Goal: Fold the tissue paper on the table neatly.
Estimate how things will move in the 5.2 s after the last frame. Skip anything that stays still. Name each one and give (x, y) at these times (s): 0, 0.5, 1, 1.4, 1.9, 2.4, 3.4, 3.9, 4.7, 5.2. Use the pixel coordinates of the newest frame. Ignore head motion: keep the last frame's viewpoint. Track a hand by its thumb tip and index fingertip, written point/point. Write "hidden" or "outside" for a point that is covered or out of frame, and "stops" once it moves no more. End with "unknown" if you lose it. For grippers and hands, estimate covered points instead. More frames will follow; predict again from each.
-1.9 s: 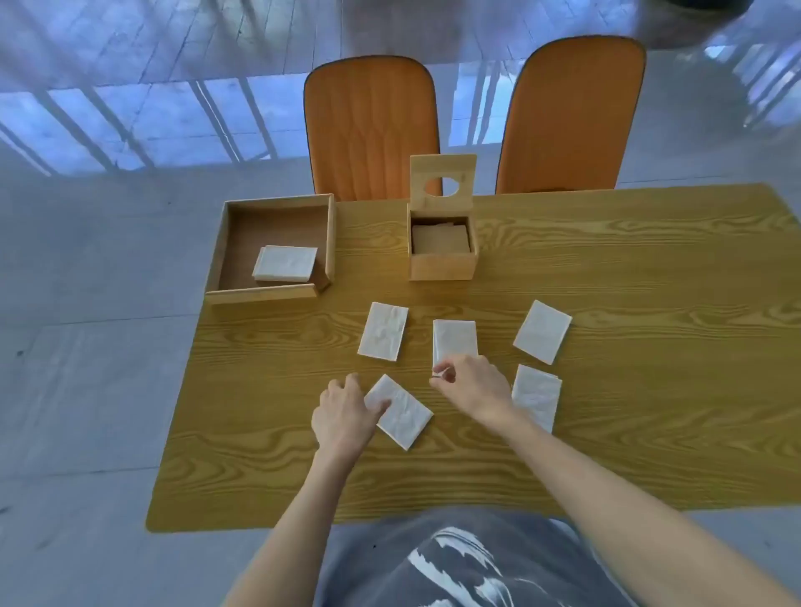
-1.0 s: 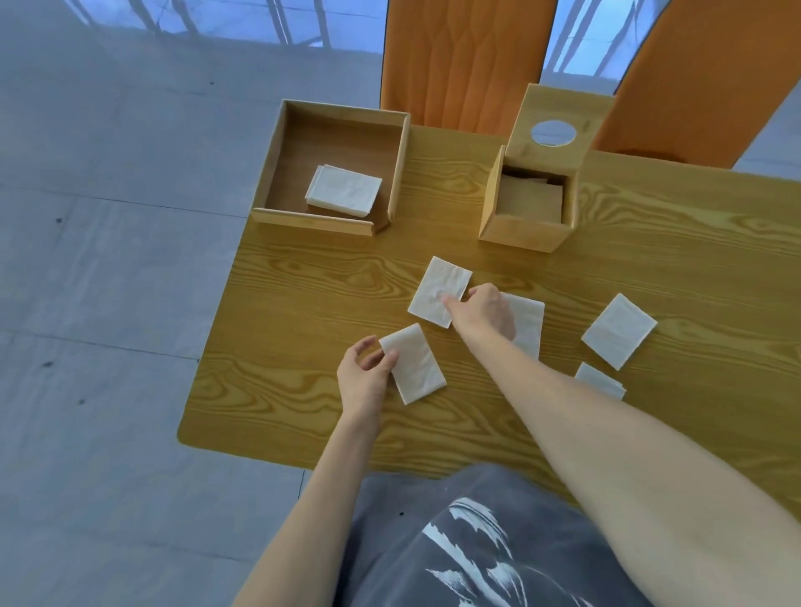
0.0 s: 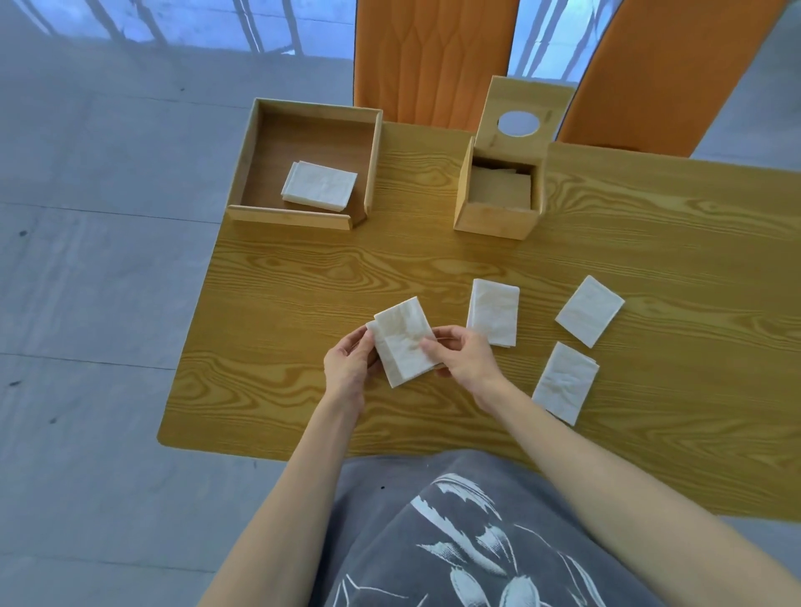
folded white tissue: (407, 338) (406, 343) (429, 337) (429, 337) (428, 338) (429, 338) hidden hidden hidden hidden
folded white tissue: (493, 312) (493, 312) (493, 312) (491, 313) (488, 317) (485, 321) (432, 339) (475, 348) (499, 355) (496, 353)
folded white tissue: (566, 382) (566, 382) (566, 382) (566, 382) (566, 382) (566, 382) (566, 382) (566, 382) (567, 376) (556, 361)
left hand: (375, 333)/(373, 329) (390, 333)/(380, 326) (411, 330)/(405, 318) (414, 329)/(407, 321) (412, 333)/(405, 321) (408, 329)/(405, 321) (417, 336)/(407, 321) (456, 339)/(449, 322) (483, 344)/(476, 327) (481, 343)/(474, 328)
right hand: (421, 341)/(425, 336) (418, 342)/(425, 343) (506, 309)/(513, 308) (500, 310)/(517, 314) (497, 318)/(513, 315) (492, 323)/(514, 301) (442, 335)/(457, 322) (571, 358)/(578, 358) (574, 371)/(585, 374) (554, 361)/(559, 353)

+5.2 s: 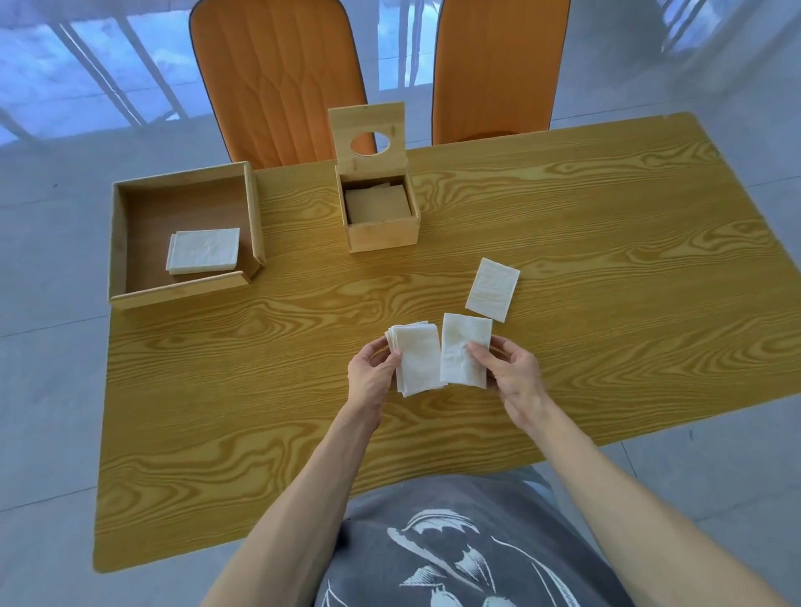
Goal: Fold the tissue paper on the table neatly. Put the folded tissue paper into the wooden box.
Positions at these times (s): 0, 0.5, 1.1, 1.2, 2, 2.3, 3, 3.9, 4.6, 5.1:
folded white tissue: (466, 349) (414, 353) (415, 345) (414, 343) (416, 343) (413, 348) hidden hidden hidden hidden
folded white tissue: (493, 289) (493, 289) (493, 289) (492, 287) (485, 301) (456, 318) (422, 352) (396, 329) (386, 235) (380, 209)
left hand: (402, 353)/(394, 341) (396, 342)/(393, 340) (402, 347)/(392, 336) (400, 346)/(390, 335) (398, 340)/(390, 335) (397, 340)/(391, 335) (412, 350)/(404, 337) (380, 340)/(378, 323) (358, 211)/(354, 218) (346, 180)/(341, 189)
right hand: (469, 347)/(474, 339) (420, 352)/(426, 343) (483, 294)/(500, 289) (490, 291)/(514, 288) (491, 313)/(498, 308) (463, 334)/(469, 327) (422, 360)/(436, 346) (411, 330)/(414, 319) (410, 209)/(416, 210) (399, 173)/(405, 177)

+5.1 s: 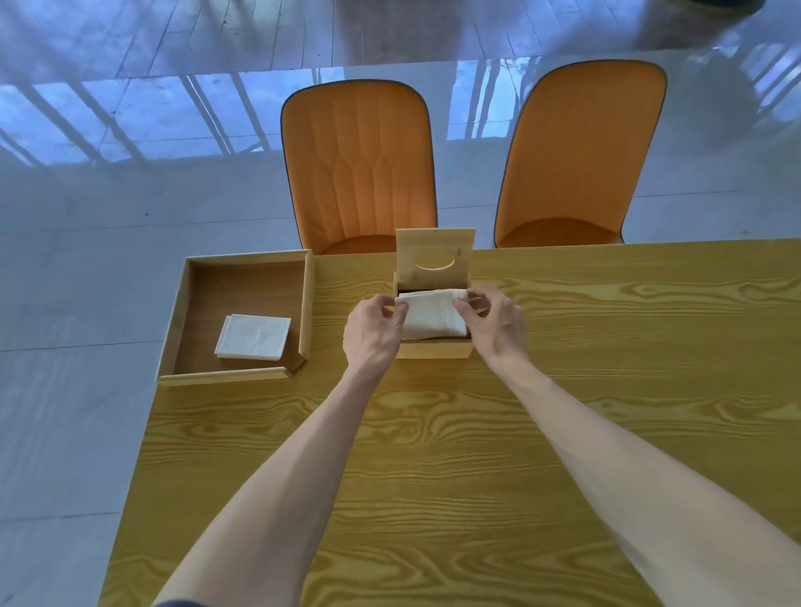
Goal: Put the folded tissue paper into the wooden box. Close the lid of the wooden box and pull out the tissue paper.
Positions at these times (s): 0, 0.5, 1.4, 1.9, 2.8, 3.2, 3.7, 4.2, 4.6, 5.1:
folded white tissue: (433, 314) (432, 316) (452, 313) (452, 313) (452, 313) hidden hidden hidden hidden hidden
stack of white tissues: (253, 337) (253, 337) (249, 332) (247, 331) (353, 303) (432, 311) (436, 304) (437, 312) stops
wooden box lid with oval hole: (434, 258) (434, 258) (434, 258) (434, 258) (434, 258) (434, 258) (434, 258) (434, 256) (435, 265) (434, 297)
left hand: (403, 298)/(396, 300) (402, 300)/(386, 289) (233, 330)/(203, 317) (235, 330)/(226, 326) (340, 300)/(343, 292) (407, 296)/(397, 292) (407, 293)/(386, 281) (393, 203)/(405, 231) (402, 237)/(393, 247) (406, 314)/(390, 303)
right hand: (459, 296)/(465, 297) (457, 302)/(464, 292) (263, 353)/(255, 338) (256, 355)/(252, 339) (373, 297)/(378, 292) (462, 293)/(462, 305) (460, 291)/(472, 287) (473, 211)/(475, 239) (473, 233)/(470, 260) (469, 306)/(482, 298)

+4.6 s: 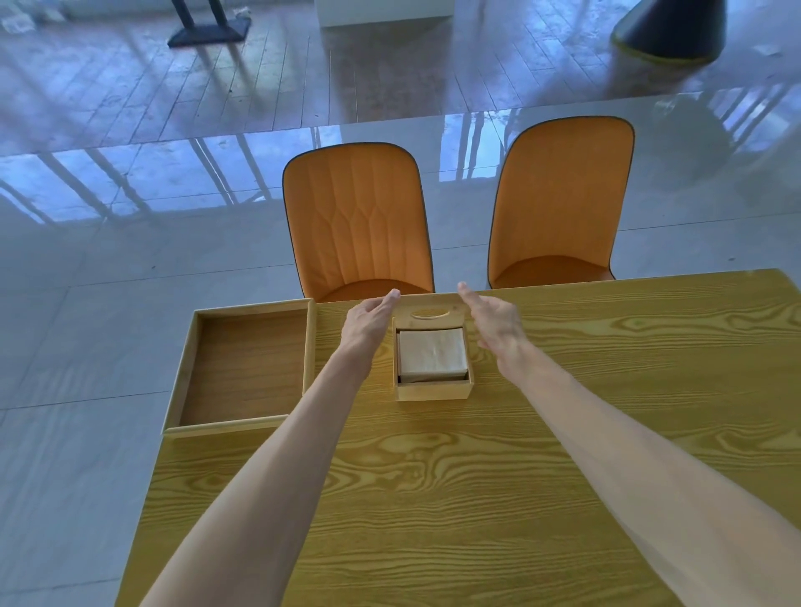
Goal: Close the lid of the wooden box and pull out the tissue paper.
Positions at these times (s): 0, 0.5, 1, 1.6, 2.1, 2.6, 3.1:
stack of white tissues: (432, 354) (432, 354) (432, 354) hidden hidden (427, 350) (427, 337)
wooden box lid with oval hole: (429, 312) (429, 341) (426, 352) stops
left hand: (397, 288)/(388, 296) (403, 361)/(388, 350) (406, 380)/(390, 362) (415, 365)/(388, 353) stops
right hand: (462, 282)/(461, 306) (463, 351)/(476, 341) (460, 369)/(476, 355) (425, 341)/(442, 336) (441, 334)/(438, 341) (438, 337)/(440, 340) (447, 327)/(450, 330)

